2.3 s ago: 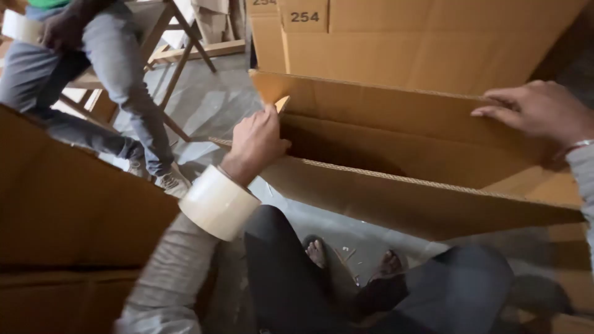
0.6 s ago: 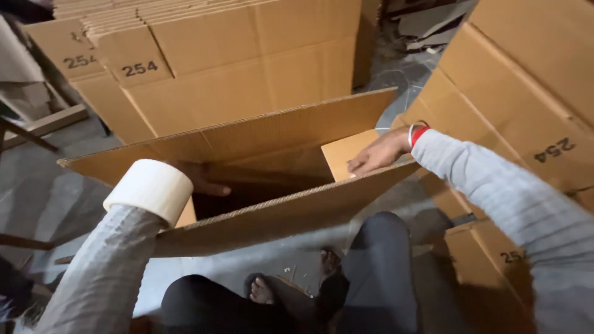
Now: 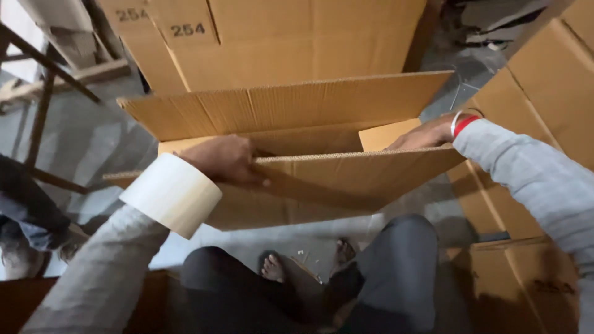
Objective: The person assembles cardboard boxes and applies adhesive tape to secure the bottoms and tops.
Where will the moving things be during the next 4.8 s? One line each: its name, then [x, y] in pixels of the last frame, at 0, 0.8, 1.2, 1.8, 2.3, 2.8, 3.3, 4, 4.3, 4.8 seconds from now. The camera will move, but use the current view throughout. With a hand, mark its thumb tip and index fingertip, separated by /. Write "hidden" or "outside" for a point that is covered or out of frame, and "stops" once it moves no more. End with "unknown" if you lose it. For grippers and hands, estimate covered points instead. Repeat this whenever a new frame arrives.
brown cardboard box: [297, 167] [296, 164] [302, 172] [295, 179] [293, 168] [291, 168] [279, 173] [297, 167] [304, 168] [313, 162]
roll of clear tape: [172, 195] [196, 156] [208, 140] [206, 193] [229, 245] [241, 252] [254, 248] [263, 245] [262, 246] [252, 237]
left hand: [268, 187]/[274, 159] [267, 160]/[282, 130] [290, 105]/[286, 80] [287, 126]/[276, 124] [301, 182]/[286, 148] [305, 191]/[296, 158] [302, 183]/[298, 156] [311, 182]/[304, 157] [309, 183]/[305, 153] [325, 182]/[315, 154]
right hand: [392, 160]/[384, 161] [333, 192]/[335, 134] [333, 199]/[326, 144] [333, 204]/[326, 156] [329, 203]/[333, 184] [375, 114]/[371, 80] [229, 109]/[186, 47] [124, 204]/[108, 175] [190, 265]/[148, 250] [417, 120]/[407, 92]

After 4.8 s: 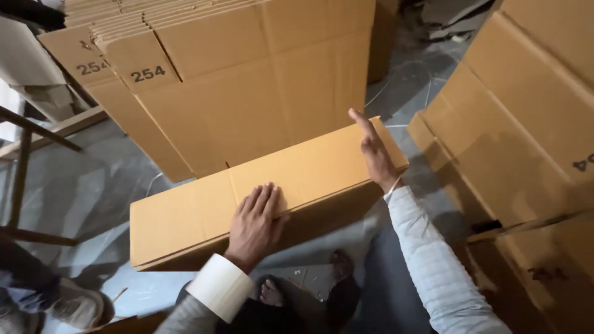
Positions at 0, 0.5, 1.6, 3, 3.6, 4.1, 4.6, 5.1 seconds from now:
brown cardboard box: [271, 199] [256, 204] [256, 204] [256, 204] [247, 199] [242, 196] [237, 196] [248, 202]
roll of clear tape: [221, 287] [327, 131] [346, 129] [372, 173] [371, 173] [372, 173] [372, 171] [377, 168]
left hand: [290, 214]/[276, 187] [360, 100]/[361, 98] [334, 113]/[336, 118] [340, 130]/[324, 135] [347, 110]/[352, 134] [345, 106]/[342, 117] [353, 113]/[342, 112] [351, 201]/[321, 136]
right hand: [367, 141]/[357, 112] [331, 165]/[351, 127] [350, 140]/[355, 124] [384, 176]/[387, 163] [380, 177]/[378, 166] [383, 178]/[381, 173] [385, 175]/[380, 171] [391, 172]/[388, 158]

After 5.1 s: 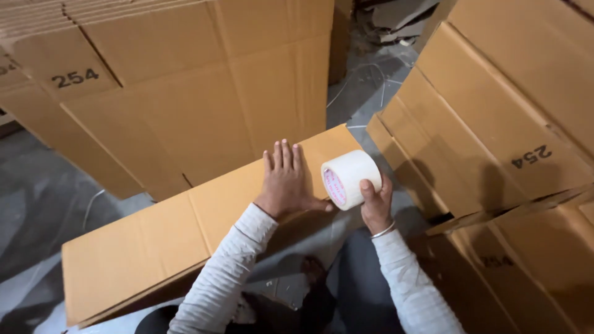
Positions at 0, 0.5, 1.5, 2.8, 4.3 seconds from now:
brown cardboard box: [218, 232] [229, 228] [239, 220] [239, 220] [237, 200]
roll of clear tape: [351, 179] [354, 207] [345, 209] [340, 225] [335, 201]
left hand: [328, 215]/[292, 149] [321, 203]/[291, 147] [352, 185]/[339, 146] [350, 194]/[346, 193] [337, 126]/[319, 108]
right hand: [365, 183]/[361, 167] [352, 195]/[346, 191] [342, 209]/[340, 205] [347, 205]/[341, 202] [344, 195]/[344, 186]

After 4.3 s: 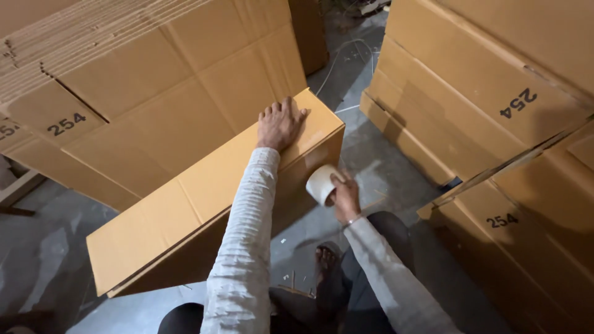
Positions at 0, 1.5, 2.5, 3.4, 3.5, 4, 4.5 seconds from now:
brown cardboard box: [218, 199] [215, 227] [269, 197] [247, 201] stops
roll of clear tape: [325, 185] [320, 196] [288, 273] [240, 308] [233, 303] [224, 296] [229, 293]
left hand: [306, 111]/[287, 97] [298, 111]/[285, 121] [168, 264]/[146, 255] [158, 206]/[151, 214] [155, 208]/[149, 210] [161, 209]/[153, 210] [181, 211]/[177, 215]
right hand: [332, 176]/[332, 168] [338, 182]/[332, 182] [293, 261]/[281, 246] [243, 319]/[231, 281] [235, 314]/[223, 277] [227, 304]/[218, 268] [230, 288]/[228, 252]

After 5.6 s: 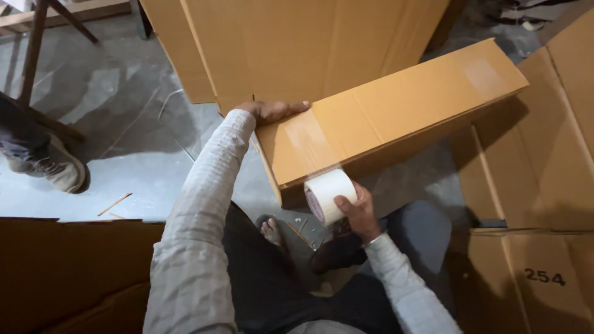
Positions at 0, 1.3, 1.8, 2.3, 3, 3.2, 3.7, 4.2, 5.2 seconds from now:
brown cardboard box: [385, 125] [396, 119] [396, 119] [406, 115] [403, 120] [400, 115] [391, 115] [392, 105] [422, 111]
roll of clear tape: [330, 195] [346, 211] [339, 243] [330, 175] [334, 180] [335, 181] [362, 175] [312, 81] [362, 185]
left hand: [310, 103]/[303, 106] [336, 178]/[329, 178] [333, 186]/[322, 185] [340, 90]/[320, 97] [337, 90]/[315, 98] [331, 90]/[316, 96] [302, 72]/[283, 83] [270, 94]/[269, 97] [333, 172]/[332, 165]
right hand: [337, 198]/[333, 185] [331, 219]/[323, 207] [342, 229]/[334, 225] [342, 181]/[350, 162] [341, 189]/[353, 167] [346, 188]/[353, 171] [366, 180]/[365, 163] [293, 105]/[289, 101] [351, 214]/[410, 163]

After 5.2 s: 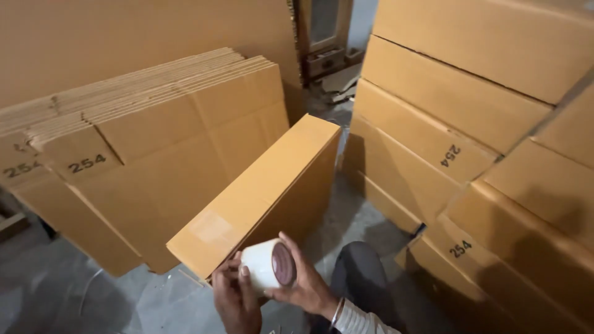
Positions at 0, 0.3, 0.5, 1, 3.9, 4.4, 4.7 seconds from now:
brown cardboard box: [269, 195] [269, 195] [269, 195] [279, 209] hidden hidden hidden
roll of clear tape: [268, 265] [267, 274] [257, 315] outside hidden hidden hidden
left hand: [243, 269]/[242, 264] [257, 330]/[252, 323] [285, 307]/[277, 295] [226, 306]/[182, 252] [247, 271]/[247, 268] stops
right hand: [268, 292]/[289, 230] [276, 298]/[294, 232] [276, 316]/[269, 279] [298, 292]/[291, 276] unknown

